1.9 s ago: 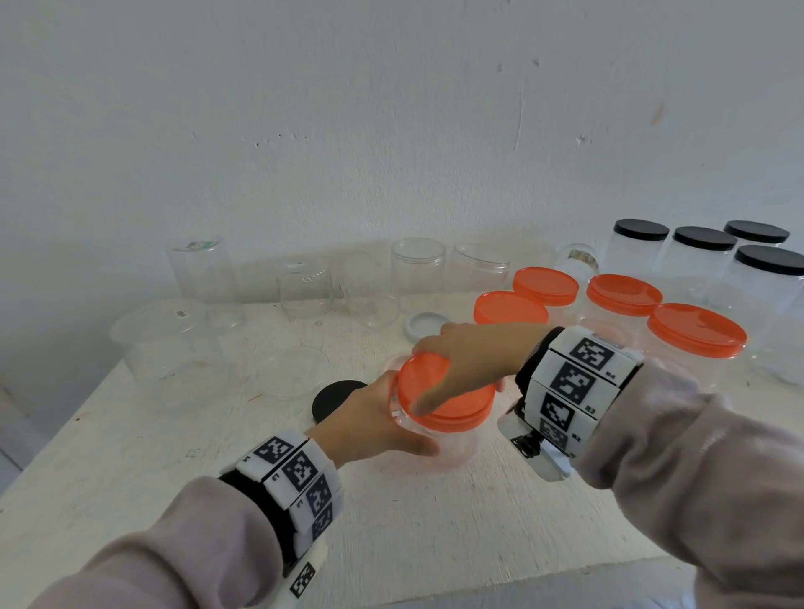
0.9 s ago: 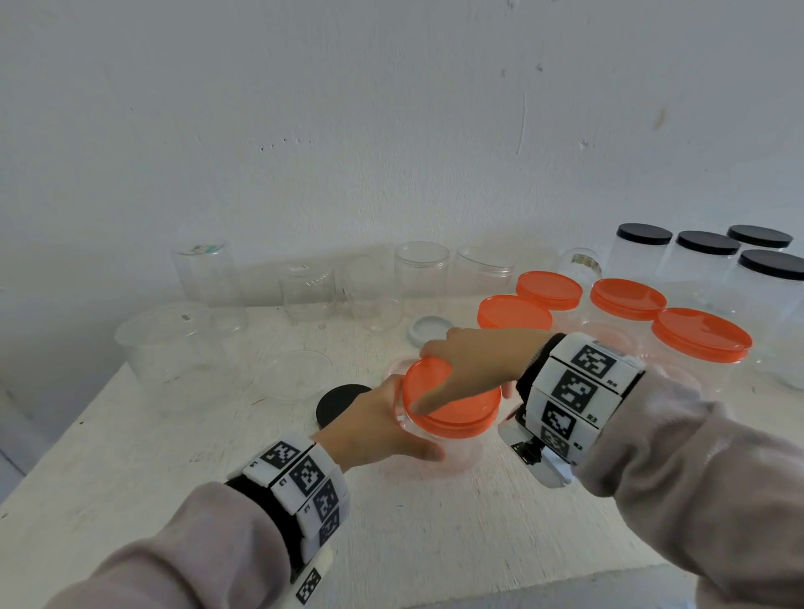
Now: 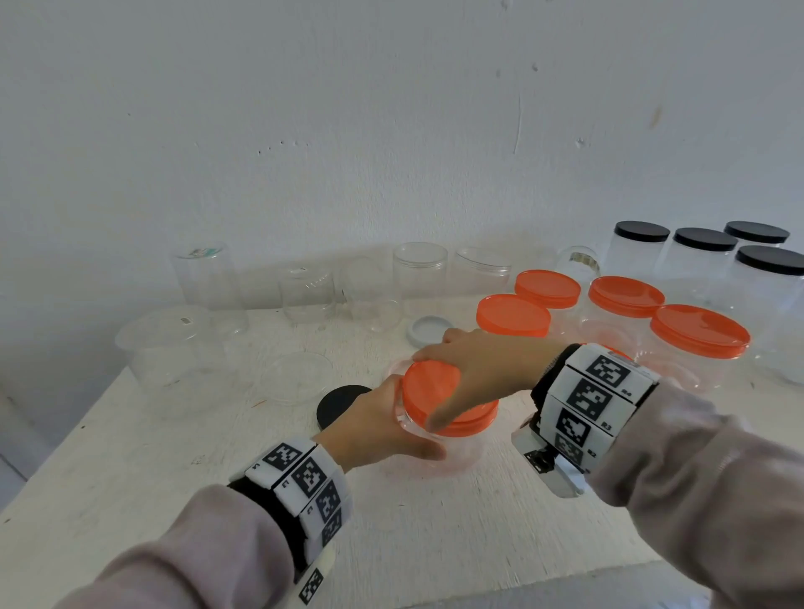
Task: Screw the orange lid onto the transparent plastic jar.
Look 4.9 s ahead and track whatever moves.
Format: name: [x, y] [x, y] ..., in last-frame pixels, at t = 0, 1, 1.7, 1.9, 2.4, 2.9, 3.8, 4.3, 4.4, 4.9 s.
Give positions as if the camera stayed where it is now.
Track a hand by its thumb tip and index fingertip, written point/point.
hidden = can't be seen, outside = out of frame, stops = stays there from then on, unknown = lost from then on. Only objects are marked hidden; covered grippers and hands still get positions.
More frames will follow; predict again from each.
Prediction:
orange lid: [448, 396] [451, 394] [454, 392] [460, 391] [546, 379] [574, 357] [543, 363] stops
transparent plastic jar: [446, 446] [454, 445] [482, 438] [492, 437] [567, 425] [588, 400] hidden hidden hidden hidden
orange lid: [613, 353] [613, 353] [615, 368] [616, 368] [644, 376] [692, 393] [467, 420] [389, 367] [394, 360] [405, 343]
left hand: [447, 452]/[420, 377] [449, 454]/[420, 381] [453, 459]/[422, 386] [465, 458]/[427, 386] [553, 438]/[504, 371] [579, 406]/[530, 346] [299, 349]/[296, 319] [291, 298]/[282, 271] [309, 289]/[297, 263] [333, 276]/[298, 265]
right hand: [421, 426]/[408, 355] [441, 390]/[446, 342] [568, 376]/[587, 335] [570, 383]/[584, 336] [599, 408]/[584, 340] [650, 434]/[613, 347] [453, 474]/[421, 385] [380, 412]/[381, 337] [386, 404]/[388, 332] [401, 393]/[400, 326]

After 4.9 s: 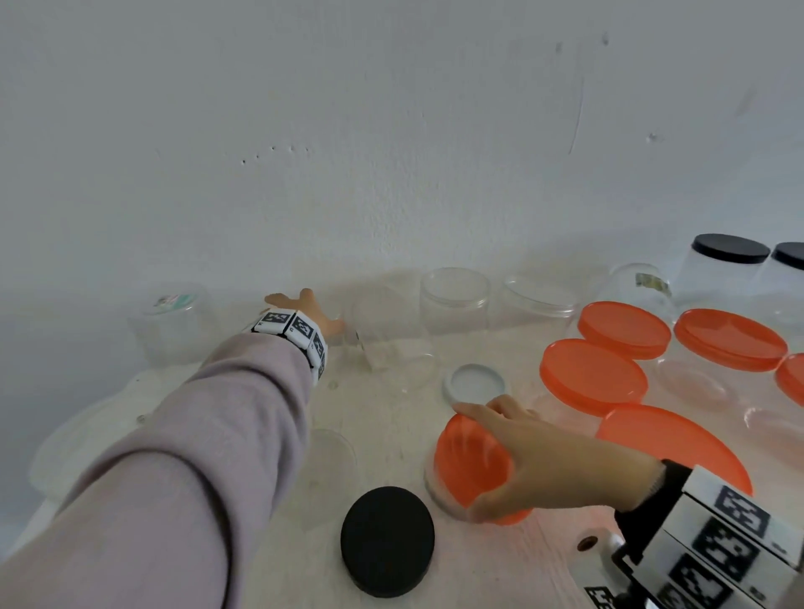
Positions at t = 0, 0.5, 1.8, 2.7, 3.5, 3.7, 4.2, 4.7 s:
orange lid: [482, 467] [491, 469] [616, 510] [604, 548] [576, 578] [578, 579] [585, 596] [578, 587]
transparent plastic jar: [317, 324] [312, 321] [489, 539] [518, 564] [540, 601] stops
left hand: [345, 317]/[300, 302] [344, 319]/[290, 292] outside/[438, 513] outside/[480, 514] outside/[498, 472] stops
right hand: [465, 518]/[447, 399] [469, 522]/[452, 399] [586, 553]/[527, 383] [560, 580]/[505, 408] outside/[471, 464] outside/[470, 465] outside/[470, 468] outside/[483, 457]

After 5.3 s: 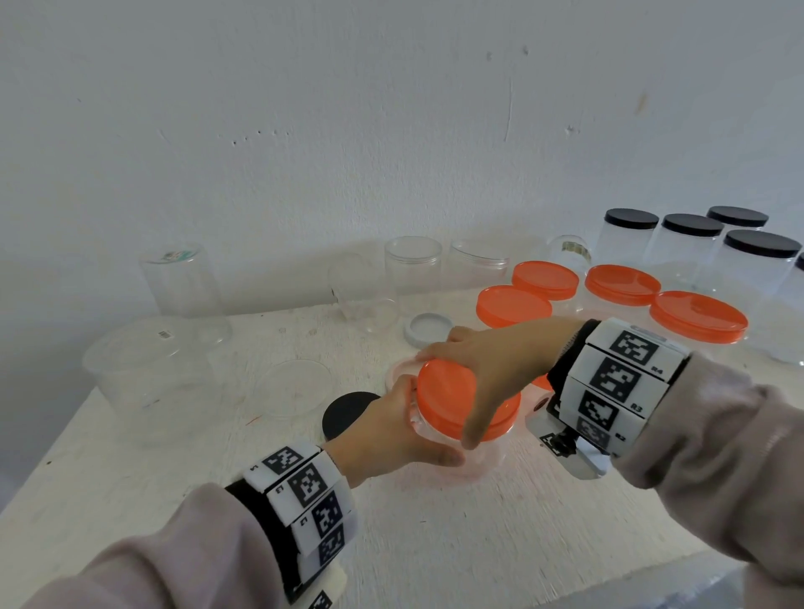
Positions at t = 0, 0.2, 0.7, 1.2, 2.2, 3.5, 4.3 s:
right hand: [455, 452]/[415, 357] [427, 432]/[432, 359] [435, 435]/[433, 362] [451, 446]/[422, 361] [457, 445]/[414, 363] [446, 435]/[416, 356] [430, 429]/[440, 351]

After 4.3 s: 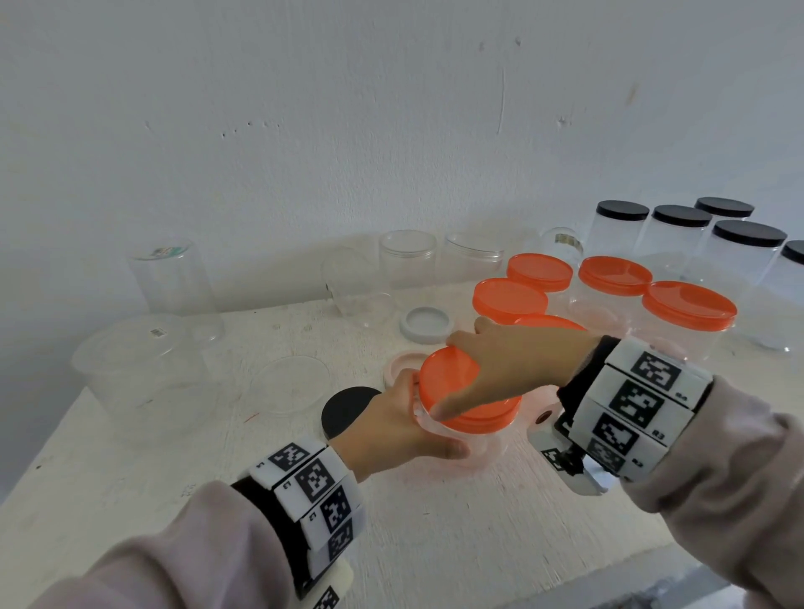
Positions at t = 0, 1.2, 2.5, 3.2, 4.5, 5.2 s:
orange lid: [470, 389] [468, 392] [468, 392] [470, 394] [469, 393] [585, 315]
transparent plastic jar: [466, 442] [464, 444] [465, 445] [465, 445] [467, 445] [529, 349]
left hand: [471, 449]/[435, 366] [471, 450]/[433, 363] [475, 450]/[436, 370] [475, 451]/[436, 372] [476, 452]/[439, 373] [223, 338]/[196, 294]
right hand: [433, 422]/[439, 344] [456, 435]/[424, 348] [453, 438]/[429, 344] [446, 434]/[424, 353] [439, 423]/[429, 346] [557, 344]/[532, 257]

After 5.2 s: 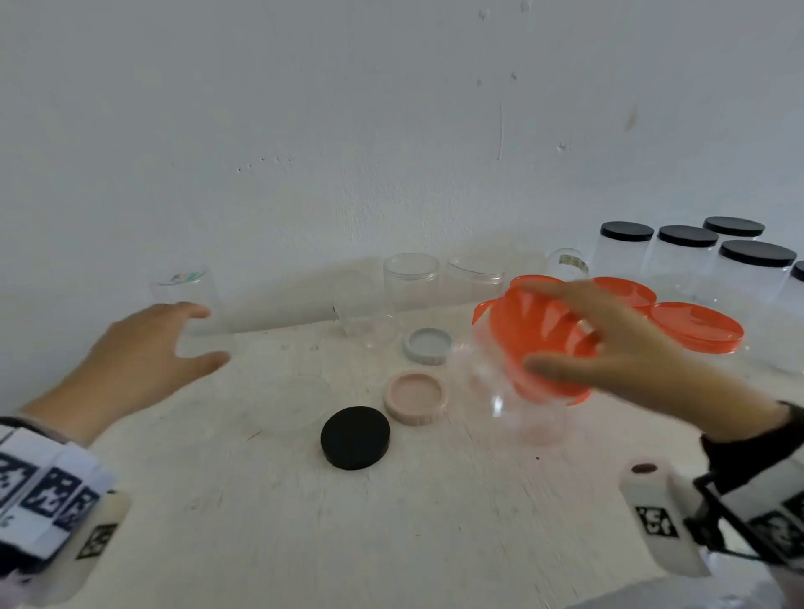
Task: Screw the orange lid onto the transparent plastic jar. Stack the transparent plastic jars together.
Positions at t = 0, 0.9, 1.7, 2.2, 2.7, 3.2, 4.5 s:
orange lid: [543, 342] [617, 340] [605, 338] stops
transparent plastic jar: [498, 373] [609, 379] [607, 382] stops
wide clear plastic container: [170, 392] [161, 400] [158, 399] [167, 396] [162, 391] [199, 347] [260, 402]
clear plastic lid: [291, 399] [291, 399] [291, 399] [291, 399] [296, 399] [340, 354] [373, 345]
left hand: [228, 358]/[206, 317] [196, 376]/[150, 352] [196, 371]/[141, 340] [200, 370]/[150, 337] [205, 373]/[160, 331] [225, 355]/[165, 302] [274, 435]/[231, 385]
right hand: [529, 368]/[513, 282] [579, 344]/[612, 307] [442, 319]/[453, 287] [283, 413]/[299, 364] [281, 445]/[283, 387] [318, 394]/[316, 324] [356, 382]/[351, 308]

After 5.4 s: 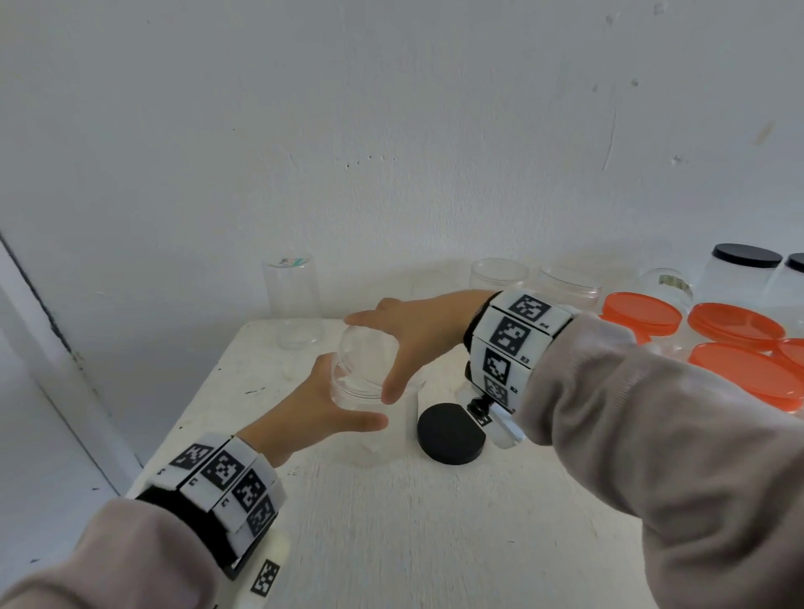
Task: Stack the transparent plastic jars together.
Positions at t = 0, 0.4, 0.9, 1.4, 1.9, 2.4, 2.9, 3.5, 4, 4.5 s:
right hand: [378, 401]/[344, 318] [371, 398]/[336, 327] [341, 398]/[348, 341] [336, 398]/[340, 340] [348, 396]/[335, 335] [350, 399]/[336, 337] [356, 406]/[344, 341] [352, 400]/[334, 336] [344, 399]/[339, 338] [349, 401]/[351, 334]

